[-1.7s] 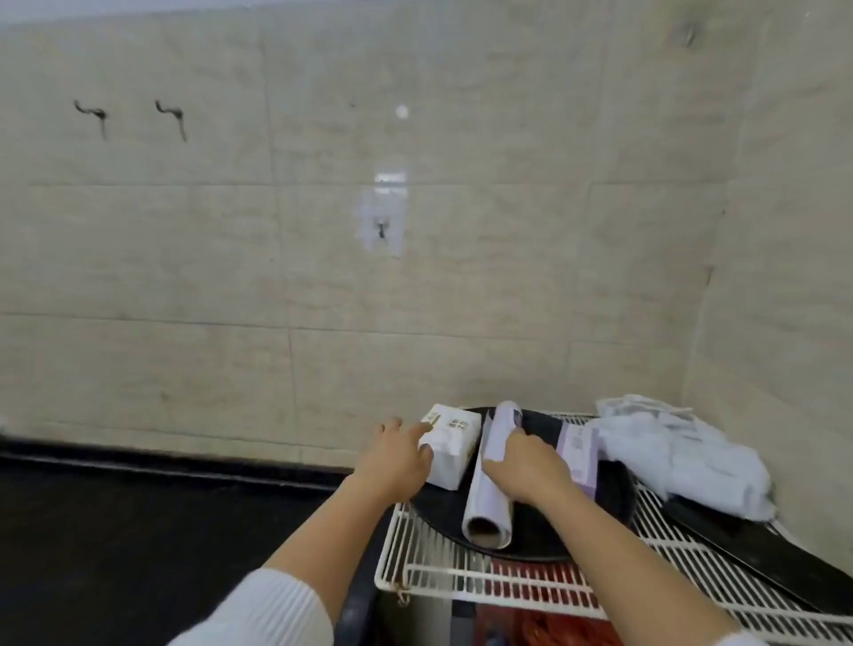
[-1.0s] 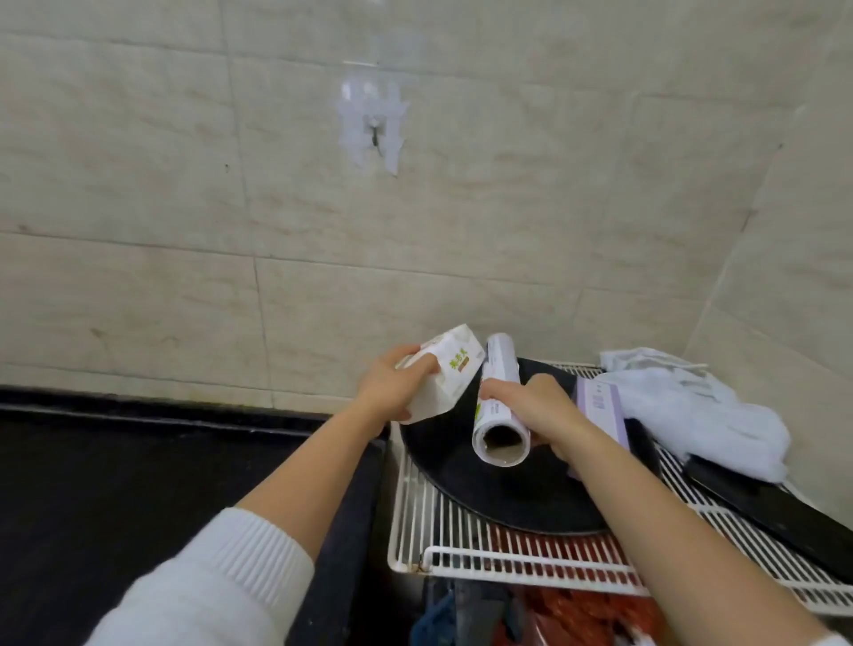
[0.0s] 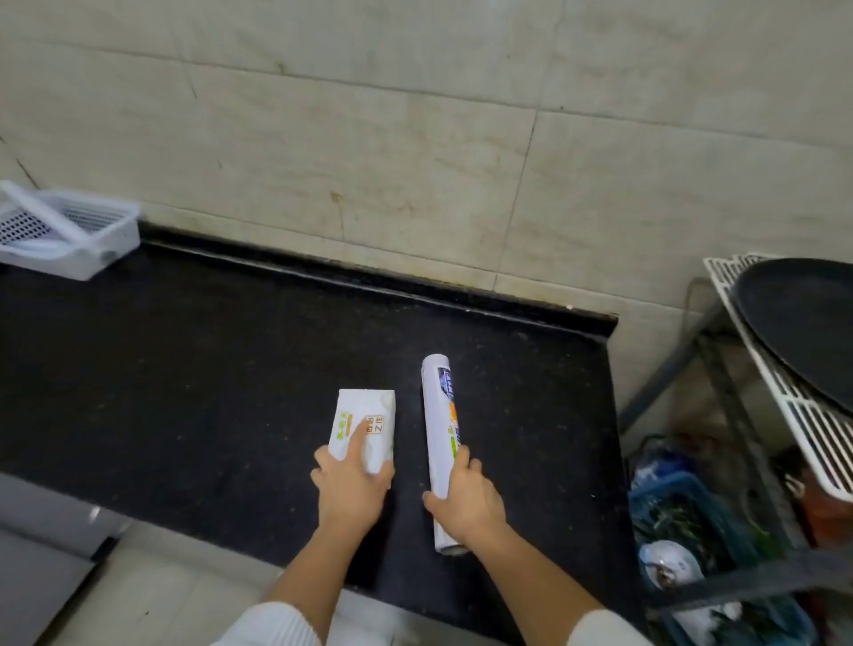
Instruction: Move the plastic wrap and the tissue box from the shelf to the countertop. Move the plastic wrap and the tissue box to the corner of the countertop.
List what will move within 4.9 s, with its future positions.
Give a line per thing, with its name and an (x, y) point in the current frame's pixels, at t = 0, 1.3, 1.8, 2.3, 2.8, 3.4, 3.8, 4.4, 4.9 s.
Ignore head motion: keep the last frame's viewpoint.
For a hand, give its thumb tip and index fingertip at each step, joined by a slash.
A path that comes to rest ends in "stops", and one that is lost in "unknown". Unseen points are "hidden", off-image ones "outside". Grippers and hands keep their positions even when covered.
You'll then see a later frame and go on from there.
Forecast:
white tissue box: (363, 433) hidden (362, 438) (362, 438) (362, 438) (338, 424) (95, 414) outside outside
thick roll of plastic wrap: (444, 453) (461, 417) (461, 417) (461, 417) (440, 449) (419, 432) (209, 392) outside outside
printed plastic wrap sleeve: (444, 453) (461, 417) (461, 417) (461, 417) (440, 449) (419, 432) (209, 392) outside outside
purple cardboard box: hidden outside (680, 263) (498, 420) (494, 433) stops
left hand: (388, 457)/(359, 417) outside/(834, 349) (624, 332)/(599, 306) (302, 472)/(283, 451) (331, 432)/(315, 417) (350, 427)/(308, 387) (103, 410)/(52, 390) outside outside
right hand: (423, 488)/(464, 447) outside (713, 277)/(725, 258) (485, 450)/(517, 409) (433, 430)/(455, 408) (398, 432)/(430, 415) (186, 397)/(222, 376) outside outside

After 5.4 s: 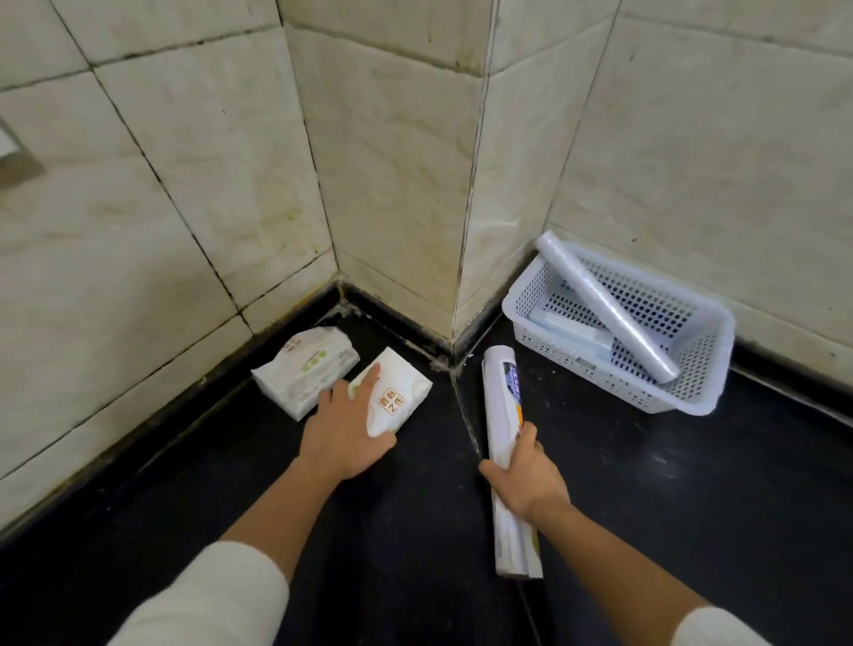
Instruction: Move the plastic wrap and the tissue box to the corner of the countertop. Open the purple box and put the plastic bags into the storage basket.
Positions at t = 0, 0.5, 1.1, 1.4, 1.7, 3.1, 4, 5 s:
white tissue box: (384, 397) (364, 403) stops
purple cardboard box: outside outside outside outside outside (667, 549) (668, 474) (673, 448)
left hand: (394, 428)/(369, 361) (513, 470)/(497, 420) outside outside outside (686, 550)/(674, 549) (703, 512)/(653, 442) (710, 502)/(680, 428)
right hand: (484, 459)/(518, 434) (568, 490)/(597, 460) outside outside outside (733, 644)/(702, 587) (761, 458)/(730, 418) (776, 440)/(755, 438)

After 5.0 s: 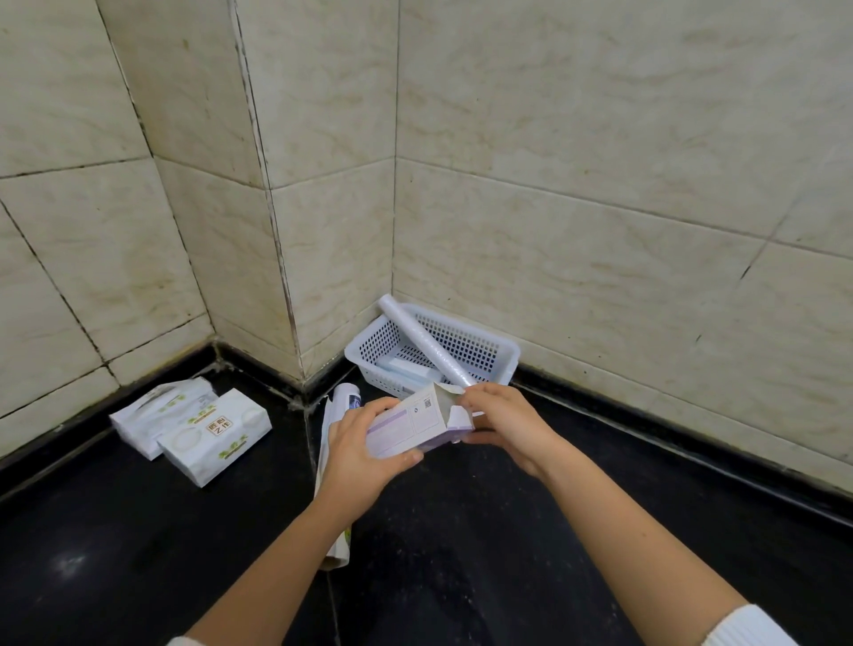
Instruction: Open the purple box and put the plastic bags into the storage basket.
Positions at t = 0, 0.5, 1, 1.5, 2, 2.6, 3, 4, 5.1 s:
purple cardboard box: (413, 424) (410, 414) (413, 423) (409, 423) (405, 422) (390, 420) (393, 418) (429, 446) (553, 502)
bundle of clear plastic bags: hidden hidden hidden hidden hidden (455, 418) (468, 426) (545, 401) (465, 355)
left hand: (421, 452)/(402, 402) (423, 439)/(397, 398) (419, 452)/(404, 402) (415, 449)/(399, 398) (411, 445)/(395, 398) (393, 443)/(380, 396) (389, 441)/(387, 394) (426, 475)/(420, 423) (411, 393)/(404, 371)
right hand: (457, 402)/(453, 405) (461, 412)/(451, 385) (446, 412)/(451, 393) (438, 426)/(449, 399) (435, 429)/(447, 414) (461, 425)/(469, 416) (491, 405)/(472, 396) (527, 405)/(523, 404) (460, 361)/(462, 359)

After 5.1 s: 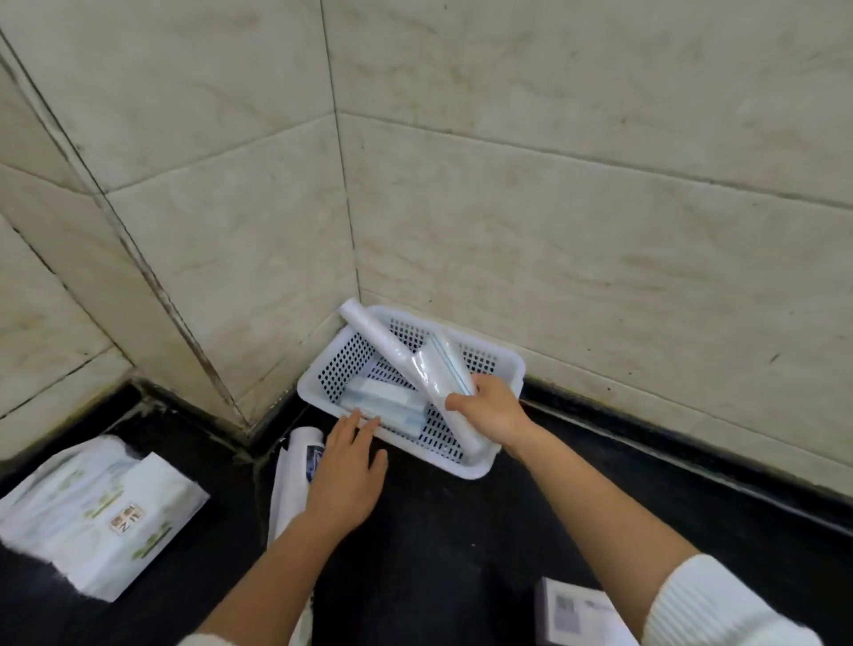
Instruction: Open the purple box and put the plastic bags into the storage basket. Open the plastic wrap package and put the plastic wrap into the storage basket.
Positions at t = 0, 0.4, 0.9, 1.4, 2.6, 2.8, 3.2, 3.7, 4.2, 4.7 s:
thick roll of plastic wrap: (292, 526) (292, 526) (306, 562) (320, 545) (352, 551) (380, 535) (419, 364) (413, 382) (401, 390) (401, 390)
printed plastic wrap sleeve: (292, 526) (292, 526) (306, 562) (319, 545) (310, 588) (316, 574) (308, 561) (316, 534) stops
bundle of clear plastic bags: (452, 393) (424, 427) (413, 425) stops
crumpled opened white tissue pack: (60, 495) (60, 495) (60, 495) (60, 495) (60, 495) (60, 495) (60, 495) (60, 495) (60, 495) (79, 484)
left hand: (383, 445)/(373, 411) (376, 442)/(371, 399) (285, 461)/(277, 430) (265, 610)/(275, 599) (255, 634)/(278, 612) (267, 624)/(281, 604) (331, 453)/(313, 416) (372, 409)/(344, 381) (299, 415)/(280, 385) (43, 554)/(17, 527)
right hand: (446, 401)/(448, 395) (423, 433)/(428, 402) (401, 410)/(401, 404) (282, 581)/(281, 560) (306, 570)/(330, 573) (338, 564)/(359, 566) (399, 386)/(423, 379) (404, 397)/(418, 377) (346, 385)/(359, 368) (153, 543)/(163, 485)

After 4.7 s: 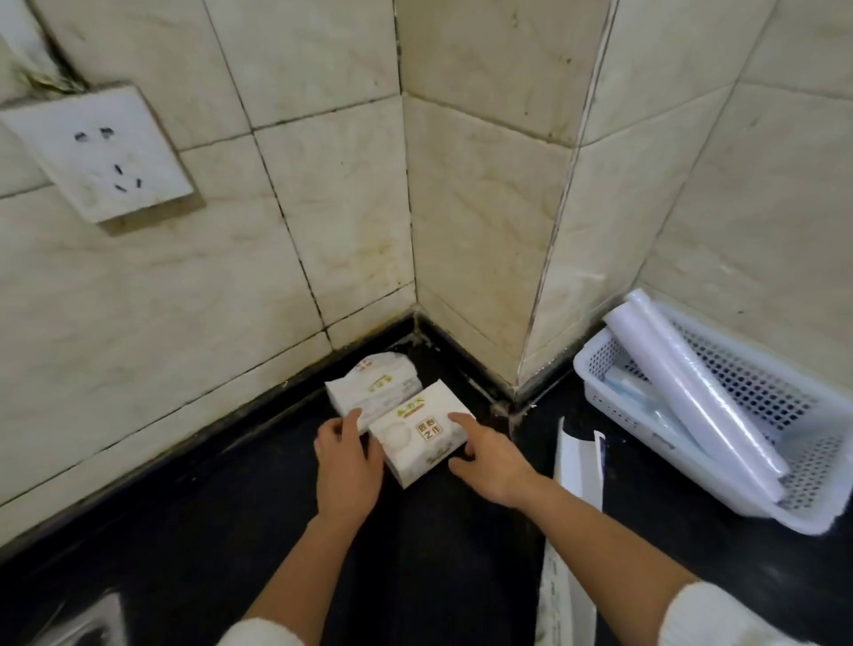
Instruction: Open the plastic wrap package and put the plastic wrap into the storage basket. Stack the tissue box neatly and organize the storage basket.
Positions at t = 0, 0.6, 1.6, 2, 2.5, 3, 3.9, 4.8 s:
white tissue box: (422, 432) (415, 403) (408, 365) stops
thick roll of plastic wrap: (692, 402) (692, 402) (692, 402) (681, 389) (677, 384) (722, 354) (709, 353) (709, 353)
bundle of clear plastic bags: (673, 433) (673, 433) (673, 433) (673, 433) (673, 433) (673, 433) (668, 452) (631, 405)
folded bundle of bluish plastic bags: (633, 389) (633, 389) (633, 389) (633, 389) (633, 389) (633, 389) (653, 410) (619, 375)
crumpled opened white tissue pack: (373, 386) (378, 335) (396, 328) stops
left hand: (376, 434)/(358, 407) (359, 356)/(362, 355) (484, 408)/(481, 381) (642, 420)/(633, 380) (630, 415)/(636, 379) (691, 384)/(680, 349) (617, 393)/(647, 377) (604, 363)/(604, 336)
right hand: (449, 460)/(452, 413) (426, 420)/(433, 381) (535, 427)/(535, 404) (694, 411)/(706, 386) (675, 406)/(692, 385) (726, 362)/(738, 351) (693, 465)/(698, 442) (628, 409)/(644, 390)

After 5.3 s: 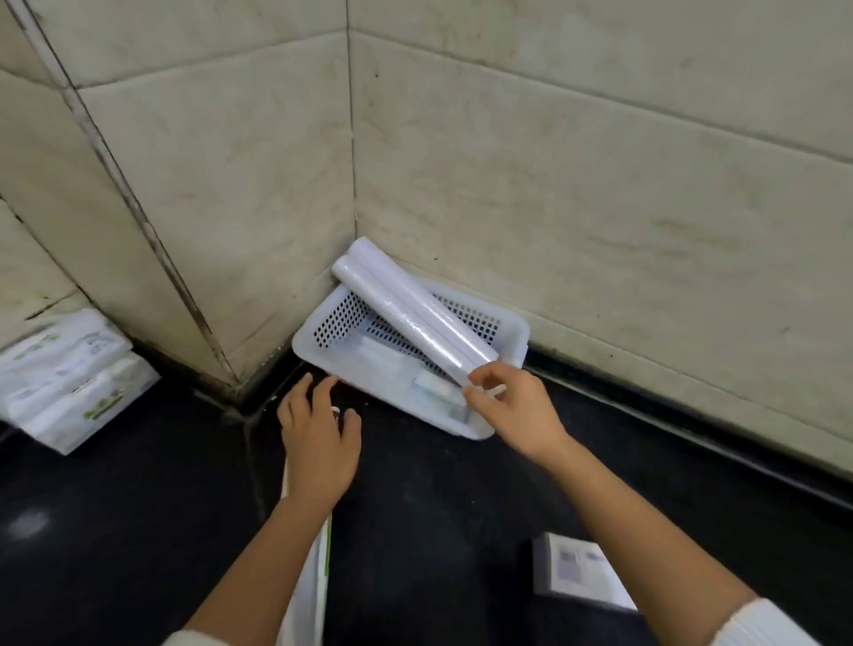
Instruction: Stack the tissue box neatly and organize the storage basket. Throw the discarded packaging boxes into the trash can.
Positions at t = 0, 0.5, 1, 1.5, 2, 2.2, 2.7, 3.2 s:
printed plastic wrap sleeve: (309, 553) (304, 513) outside hidden hidden hidden hidden hidden
purple cardboard box: (586, 573) (620, 600) outside hidden hidden hidden hidden hidden
left hand: (348, 411)/(332, 380) (330, 576)/(293, 514) outside unknown
right hand: (465, 390)/(467, 382) (594, 616)/(590, 545) outside unknown

